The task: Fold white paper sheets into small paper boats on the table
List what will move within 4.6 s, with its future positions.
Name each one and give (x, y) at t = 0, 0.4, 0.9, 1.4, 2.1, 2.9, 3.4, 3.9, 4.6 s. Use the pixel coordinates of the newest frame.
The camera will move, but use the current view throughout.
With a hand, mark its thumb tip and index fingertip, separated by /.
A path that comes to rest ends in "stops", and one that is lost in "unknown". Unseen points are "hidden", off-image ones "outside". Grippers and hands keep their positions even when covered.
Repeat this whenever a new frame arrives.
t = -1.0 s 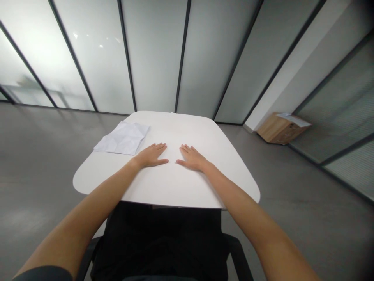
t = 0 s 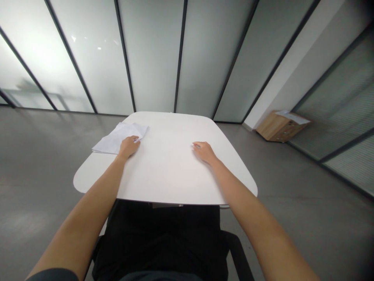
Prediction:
white paper sheet: (124, 137) (129, 135) (153, 143) (166, 149) (170, 152) (170, 153) (170, 152) stops
left hand: (139, 142)/(138, 139) (141, 138)/(141, 138) (172, 156)/(168, 152) (177, 163)/(178, 161) (155, 154)/(157, 150) (155, 146)/(154, 141) (155, 147)/(156, 139) (155, 147)/(154, 137) (157, 149)/(152, 134)
right hand: (195, 147)/(192, 144) (194, 148)/(191, 145) (192, 148)/(190, 145) (178, 153)/(177, 150) (185, 155)/(182, 149) (185, 150)/(187, 148) (186, 149)/(184, 146) (187, 148)/(183, 143) (188, 149)/(187, 139)

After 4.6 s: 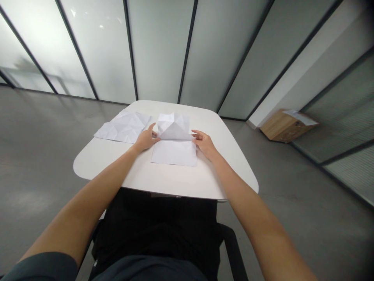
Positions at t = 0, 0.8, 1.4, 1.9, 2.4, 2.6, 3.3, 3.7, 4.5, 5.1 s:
white paper sheet: (174, 141) (174, 148) (172, 150) (175, 148) (174, 147) (173, 146) (172, 145) (170, 145) (171, 148) (170, 149)
left hand: (159, 140)/(155, 124) (154, 138)/(157, 137) (155, 137)/(159, 139) (160, 140)/(160, 139) (162, 140)/(161, 140) (164, 143)/(161, 139) (165, 145)/(161, 126) (161, 142)/(160, 121) (167, 145)/(168, 142) (163, 146)/(168, 146)
right hand: (192, 142)/(191, 132) (196, 143)/(193, 141) (197, 142)/(191, 142) (190, 144)/(188, 141) (189, 143)/(183, 143) (185, 146)/(184, 142) (180, 150)/(178, 141) (178, 152)/(173, 142) (178, 152)/(173, 142) (174, 153)/(171, 143)

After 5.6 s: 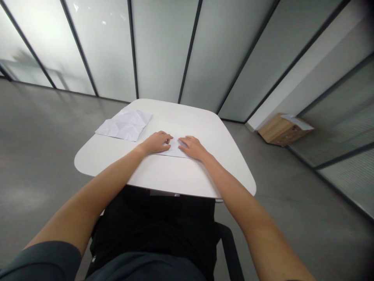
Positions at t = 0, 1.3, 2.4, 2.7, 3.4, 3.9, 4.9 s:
right hand: (180, 146)/(178, 140) (189, 146)/(192, 130) (185, 147)/(182, 148) (184, 146)/(178, 139) (196, 148)/(187, 149) (193, 150)/(188, 150) (180, 153)/(179, 148)

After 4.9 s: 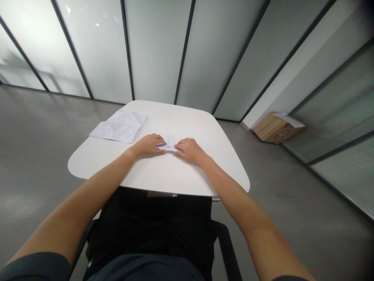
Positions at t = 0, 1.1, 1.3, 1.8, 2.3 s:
left hand: (166, 151)/(166, 146) (159, 140)/(158, 140) (159, 141)/(159, 138) stops
right hand: (174, 153)/(174, 148) (181, 145)/(179, 144) (181, 145)/(179, 141) stops

